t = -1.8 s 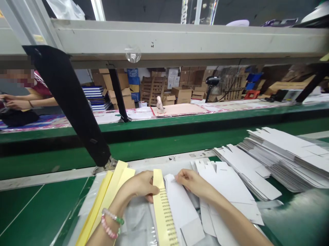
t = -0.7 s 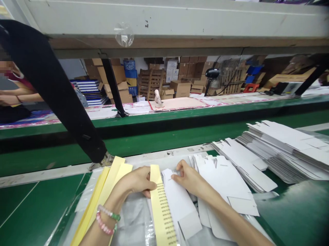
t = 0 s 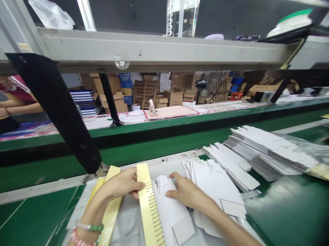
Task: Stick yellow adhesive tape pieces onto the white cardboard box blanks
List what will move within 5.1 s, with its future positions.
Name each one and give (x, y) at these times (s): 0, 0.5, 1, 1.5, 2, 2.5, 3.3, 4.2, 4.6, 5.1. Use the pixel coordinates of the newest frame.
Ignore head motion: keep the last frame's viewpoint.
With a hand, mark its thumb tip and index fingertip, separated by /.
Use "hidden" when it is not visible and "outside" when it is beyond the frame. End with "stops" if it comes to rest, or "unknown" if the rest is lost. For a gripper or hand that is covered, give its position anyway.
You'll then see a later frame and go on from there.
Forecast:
yellow sticker backing strip: (150, 206) (152, 204) (158, 205) (153, 210) (152, 212) (152, 213) (149, 210) (143, 206) (141, 204) (148, 207)
white cardboard box blank: (174, 210) (221, 176) (220, 185) (220, 185) (220, 185) (220, 185) (220, 185) hidden hidden hidden
white cardboard box blank: hidden (175, 209) (175, 209) (175, 209) (175, 209) (175, 209) (174, 210) (213, 181) (228, 169) (228, 169)
left hand: (147, 187)/(150, 181) (152, 184)/(155, 179) (157, 185)/(159, 180) (149, 189)/(151, 186) (150, 192)/(151, 190) (150, 192)/(150, 190) (148, 192)/(149, 190) (141, 182)/(142, 179) (140, 179)/(141, 177) (146, 185)/(148, 181)
right hand: (168, 194)/(169, 178) (218, 158)/(218, 154) (163, 179)/(163, 182) (165, 173)/(168, 178) (165, 179)/(168, 185) (166, 180)/(169, 186) (165, 184)/(167, 178) unknown

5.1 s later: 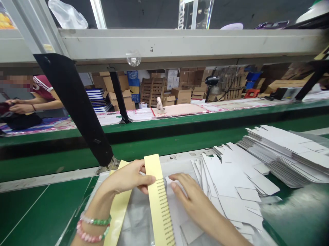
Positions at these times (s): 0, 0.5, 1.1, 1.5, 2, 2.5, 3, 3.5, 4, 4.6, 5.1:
yellow sticker backing strip: (159, 202) (161, 202) (160, 208) (160, 209) (160, 210) (160, 211) (154, 202) (157, 197) (159, 199) (162, 202) (162, 207)
white cardboard box blank: (184, 213) (184, 213) (184, 213) (184, 213) (184, 213) (184, 213) (184, 203) (239, 185) (221, 179) (219, 177) (219, 177)
loose pile of white box blanks: (231, 197) (231, 197) (231, 197) (231, 197) (231, 197) (231, 197) (231, 197) (231, 197) (217, 195) stops
left hand: (156, 180)/(158, 177) (160, 181)/(162, 178) (160, 186)/(159, 187) (160, 186)/(159, 187) (161, 187)/(159, 188) (161, 186)/(160, 188) (155, 181)/(156, 177) (157, 179)/(158, 177) (159, 179)/(160, 178) (160, 180)/(163, 177) (159, 183)/(160, 180)
right hand: (172, 187)/(167, 183) (168, 178)/(168, 183) (173, 178)/(177, 183) (173, 179)/(176, 185) (175, 179)/(177, 184) (174, 178)/(176, 178) (177, 183)/(176, 175) (248, 174)/(259, 173) (226, 177)/(229, 169) (169, 181)/(169, 186) (170, 177)/(172, 182)

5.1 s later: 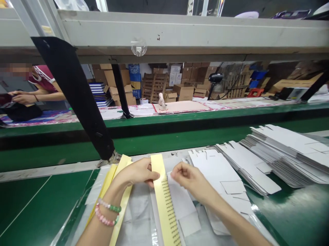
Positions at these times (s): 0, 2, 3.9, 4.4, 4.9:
yellow sticker backing strip: (164, 202) (163, 202) hidden hidden (179, 180)

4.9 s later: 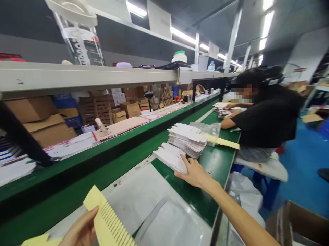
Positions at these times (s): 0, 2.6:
yellow sticker backing strip: (109, 222) outside
thin stack of white box blanks: (172, 159) (121, 224)
left hand: (101, 211)/(103, 204) (60, 244)/(73, 231)
right hand: (179, 172)/(183, 156) (124, 213)/(124, 198)

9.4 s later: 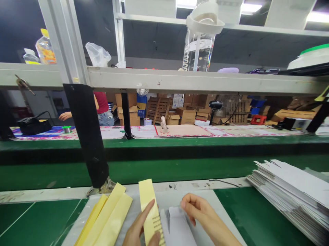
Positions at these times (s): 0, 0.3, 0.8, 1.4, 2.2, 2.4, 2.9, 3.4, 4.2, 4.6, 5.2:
yellow sticker backing strip: (150, 214) (152, 217) (154, 221) (155, 221) (155, 221) (146, 218) (147, 217) (155, 219) (153, 220) stops
white cardboard box blank: (180, 230) (180, 230) (180, 230) (180, 230) (186, 237) (183, 241) (238, 234) (243, 235) stops
left hand: (158, 229)/(153, 202) (159, 240)/(151, 204) outside/(153, 207) outside/(153, 208) outside/(155, 206) (152, 219)/(144, 193) (154, 223)/(145, 195) outside/(158, 205) (163, 243)/(155, 206) (164, 241)/(156, 208) (163, 242)/(156, 209)
right hand: (180, 201)/(184, 211) (180, 208)/(187, 221) (179, 212)/(185, 226) (179, 213)/(186, 226) (184, 211)/(184, 215) (185, 233)/(185, 221) (244, 208)/(241, 202) (185, 235)/(181, 219) (182, 205)/(184, 216) (181, 213)/(186, 226) (181, 213)/(184, 225)

